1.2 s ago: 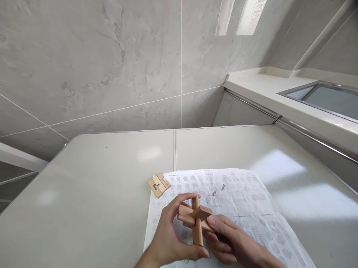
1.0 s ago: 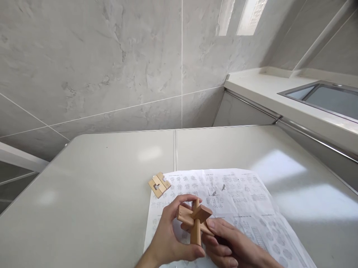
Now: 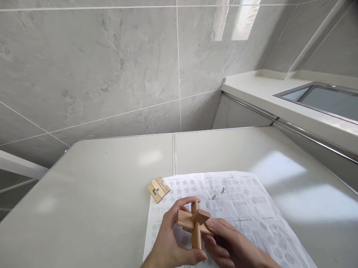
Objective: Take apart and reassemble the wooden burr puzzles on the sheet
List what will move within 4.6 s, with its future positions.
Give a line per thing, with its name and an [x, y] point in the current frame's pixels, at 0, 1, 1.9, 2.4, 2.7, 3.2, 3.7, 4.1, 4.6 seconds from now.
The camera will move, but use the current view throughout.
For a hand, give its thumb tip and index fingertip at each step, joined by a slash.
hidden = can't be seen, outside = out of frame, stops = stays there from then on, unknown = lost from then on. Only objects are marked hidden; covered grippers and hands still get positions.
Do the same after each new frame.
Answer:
brown wooden plank with C-shaped cutout: [190, 222] [191, 218] [190, 219] [192, 221] [190, 220] [191, 210] [189, 215] stops
left hand: [210, 267]/[195, 202] [211, 257]/[194, 199] [211, 260]/[195, 200] [212, 264]/[196, 200] [201, 253]/[200, 206] [194, 236]/[201, 203] [204, 257]/[200, 206] [205, 260]/[201, 212] [204, 267]/[197, 208]
right hand: [205, 218]/[212, 243] [203, 215]/[197, 225] [203, 214]/[201, 227] [206, 219]/[199, 230] [205, 226]/[209, 251] [203, 225]/[201, 238] [203, 224]/[200, 238] [204, 226]/[203, 242] [205, 227]/[207, 242]

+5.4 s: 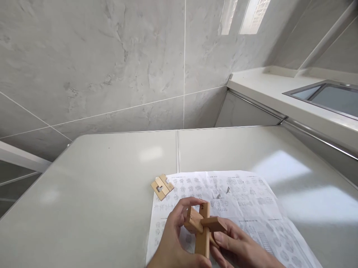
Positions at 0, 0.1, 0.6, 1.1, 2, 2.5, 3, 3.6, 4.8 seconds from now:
brown wooden plank with side notch: [212, 224] [211, 223] [203, 214] [203, 209] [196, 215] [189, 205] [195, 212] [190, 209] hidden
brown wooden plank with oval slot: [203, 232] [202, 230] [195, 223] [197, 217] [205, 200] [209, 194] [212, 189] [208, 197] [207, 199]
brown wooden plank with C-shaped cutout: [195, 222] [194, 221] [204, 227] [206, 223] [203, 205] [210, 197] [215, 193] [211, 200] [210, 203]
left hand: outside/[201, 206] outside/[200, 206] [198, 253]/[194, 202] [197, 231]/[202, 199] [194, 213]/[190, 215] [188, 200]/[189, 204] [196, 207]/[198, 210] [193, 207]/[197, 207] [187, 208]/[196, 204]
right hand: [214, 234]/[214, 253] [213, 232]/[213, 251] [209, 228]/[204, 243] [209, 222]/[205, 235] [208, 215]/[202, 226] [214, 207]/[214, 220] [219, 202]/[220, 217] [214, 209]/[213, 221] [213, 211]/[215, 225]

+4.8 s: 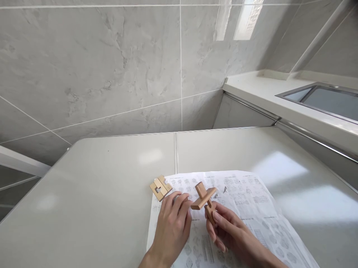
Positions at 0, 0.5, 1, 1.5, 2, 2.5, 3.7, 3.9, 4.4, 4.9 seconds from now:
brown wooden plank with oval slot: [204, 199] [204, 198] [203, 205] [196, 227] [188, 224] [185, 223] [185, 224] [185, 223] [184, 226] [185, 226]
brown wooden plank with C-shaped cutout: [207, 203] [207, 202] [207, 207] [202, 225] [201, 226] [203, 225] stops
left hand: [185, 208]/[194, 204] [178, 204]/[188, 204] [180, 199]/[201, 214] [182, 199]/[201, 200] [182, 204]/[192, 198] [184, 207]/[191, 197] [183, 206]/[191, 195] [183, 206]/[190, 195] [183, 208]/[191, 197] [183, 210]/[191, 195]
right hand: [210, 210]/[212, 224] [210, 211]/[212, 225] [209, 213]/[208, 226] [207, 232]/[204, 243] [207, 229]/[212, 241] [208, 227]/[214, 239] [210, 226]/[215, 236] [209, 227]/[214, 237] [210, 229]/[215, 238] [211, 229]/[215, 238]

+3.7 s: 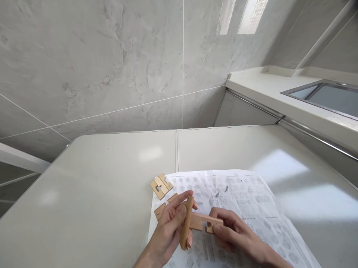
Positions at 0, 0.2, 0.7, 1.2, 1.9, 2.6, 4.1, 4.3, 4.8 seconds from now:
brown wooden plank with oval slot: [186, 223] [186, 222] [185, 225] [186, 225] [186, 221] [174, 200] [171, 221] [169, 214] [167, 213]
brown wooden plank with C-shaped cutout: [205, 223] [205, 224] [205, 227] [205, 226] [206, 222] [209, 193] [172, 234] [171, 227] [170, 225]
left hand: [185, 206]/[192, 194] [184, 206]/[192, 194] [184, 207]/[192, 196] [185, 209]/[193, 194] [187, 211]/[191, 191] [177, 199]/[178, 193] [172, 239]/[170, 221] [173, 233]/[167, 212] [148, 171]/[148, 172]
right hand: [212, 226]/[216, 235] [211, 227]/[216, 236] [212, 230]/[216, 238] [213, 230]/[217, 237] [213, 226]/[217, 235] [217, 199]/[216, 214] [200, 232]/[195, 227] [218, 221]/[212, 219] [229, 207]/[226, 211]

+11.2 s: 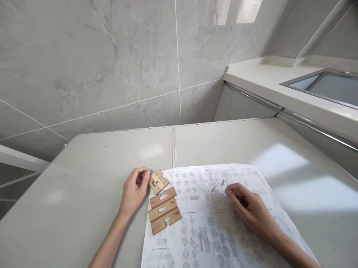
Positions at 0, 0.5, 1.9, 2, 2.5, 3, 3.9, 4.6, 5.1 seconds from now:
pair of pale notched wooden bars: [157, 183] [157, 183] [154, 182] [154, 181] [213, 225] [212, 223] [210, 223] [210, 216] [208, 214]
single pale notched wooden bar: [163, 179] [163, 179] [162, 178] [162, 177] [225, 225] [224, 222] [221, 223] [221, 215] [216, 214]
left hand: [149, 172]/[150, 174] [150, 172]/[150, 175] [164, 183]/[156, 170] [164, 182]/[156, 170] [229, 246]/[225, 210] [226, 251]/[220, 204] [231, 263]/[208, 205] [227, 238]/[207, 198] [224, 235]/[204, 198]
right hand: [228, 192]/[228, 199] [228, 192]/[227, 199] [226, 192]/[226, 198] [227, 193]/[226, 198] [228, 191]/[227, 197] [229, 192]/[227, 198] [218, 239]/[220, 230] [227, 221]/[215, 216] [220, 222]/[215, 218]

